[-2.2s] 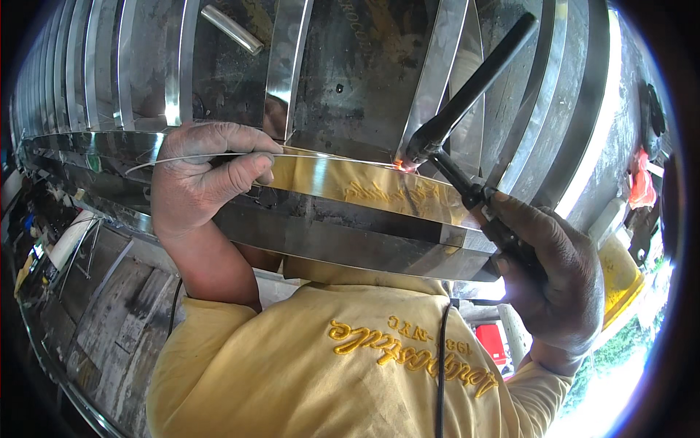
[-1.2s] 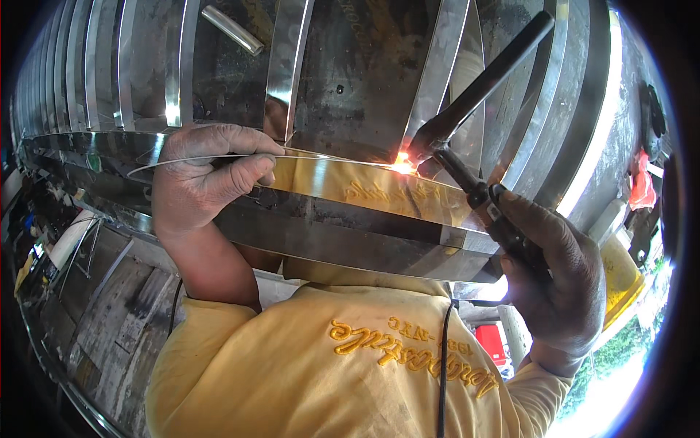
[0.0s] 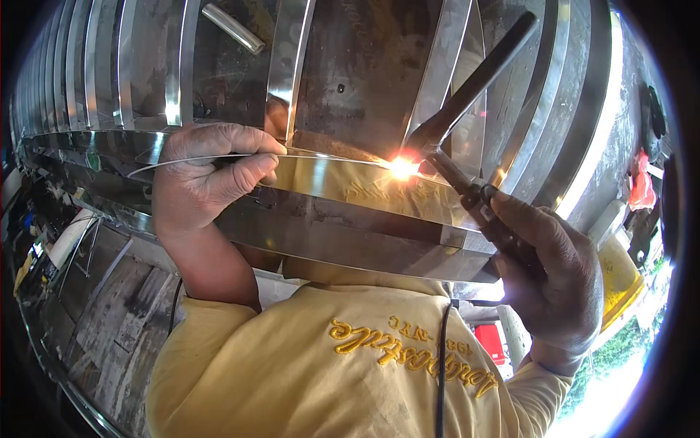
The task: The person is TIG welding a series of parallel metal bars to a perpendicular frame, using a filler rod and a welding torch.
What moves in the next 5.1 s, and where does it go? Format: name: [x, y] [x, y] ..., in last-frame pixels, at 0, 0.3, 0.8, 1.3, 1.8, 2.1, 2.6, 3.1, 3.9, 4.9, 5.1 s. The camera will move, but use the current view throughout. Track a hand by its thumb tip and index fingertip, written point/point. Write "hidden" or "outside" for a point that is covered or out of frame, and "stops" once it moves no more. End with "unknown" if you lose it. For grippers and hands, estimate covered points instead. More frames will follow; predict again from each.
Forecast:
black TIG welding torch: [447, 168] [448, 166] [451, 161] [446, 167] [445, 166] [452, 163] [444, 165] [495, 162] [444, 167] [451, 171] [442, 167]
right hand: [510, 258]/[504, 198] [507, 259]/[507, 200] [509, 255]/[505, 196] [510, 264]/[504, 204] [511, 262]/[504, 199] [508, 254]/[507, 196] [509, 256]/[502, 200] [537, 263]/[548, 200] [503, 256]/[500, 197] [516, 260]/[501, 202] [513, 257]/[500, 197]

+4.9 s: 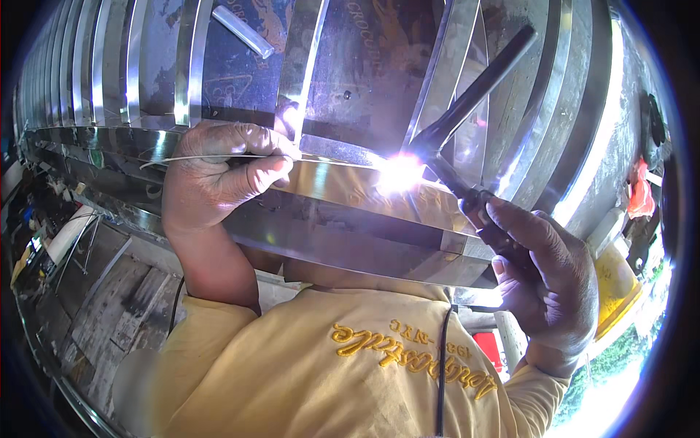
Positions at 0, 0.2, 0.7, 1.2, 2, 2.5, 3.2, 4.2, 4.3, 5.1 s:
black TIG welding torch: [448, 175] [440, 171] [451, 169] [601, 253] [585, 230] [563, 212] [535, 211] stops
thin metal filler rod: [272, 158] [268, 162] [274, 159] [328, 163] [425, 174] [416, 192] stops
left hand: [277, 168]/[284, 155] [284, 175]/[286, 158] [285, 169]/[287, 156] [462, 163]/[469, 152] [439, 180]/[429, 161] [419, 195]/[426, 187] [427, 198]/[431, 189] stops
right hand: [513, 259]/[497, 203] [510, 256]/[496, 199] [509, 257]/[509, 194] [585, 310]/[609, 282] [583, 298]/[606, 259] [578, 280]/[594, 235] [554, 278]/[569, 234] [560, 275]/[563, 234] stops

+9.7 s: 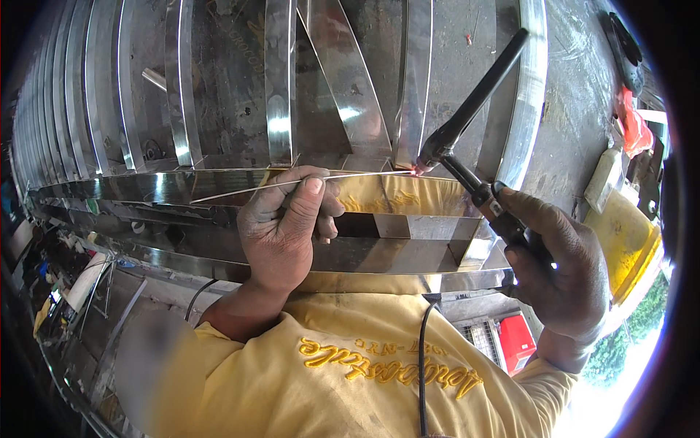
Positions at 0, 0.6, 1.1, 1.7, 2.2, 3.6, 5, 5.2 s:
right hand: [524, 250]/[511, 195] [524, 253]/[513, 197] [517, 255]/[508, 200] [521, 252]/[509, 197] [517, 257]/[506, 201] [515, 257]/[513, 202] [509, 263]/[501, 210] [508, 265]/[502, 213]

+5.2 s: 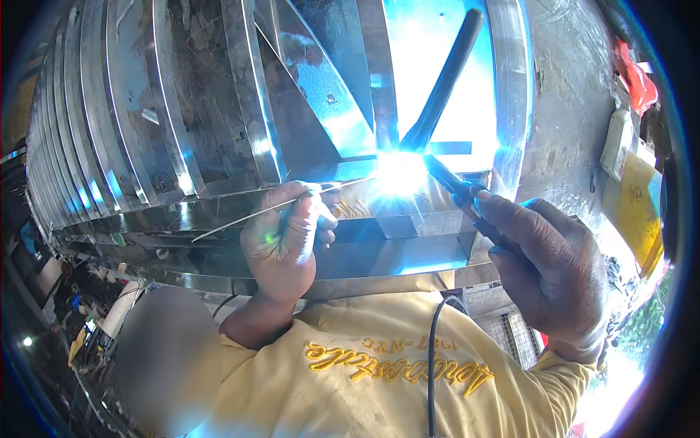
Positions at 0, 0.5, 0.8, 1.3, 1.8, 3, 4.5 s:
black TIG welding torch: [442, 173] [440, 172] [445, 167] [439, 170] [447, 157] [435, 164] [443, 171]
right hand: [511, 256]/[494, 203] [513, 255]/[494, 200] [513, 252]/[497, 197] [511, 253]/[495, 193] [526, 230]/[505, 171] [519, 242]/[492, 182] [511, 250]/[499, 193]

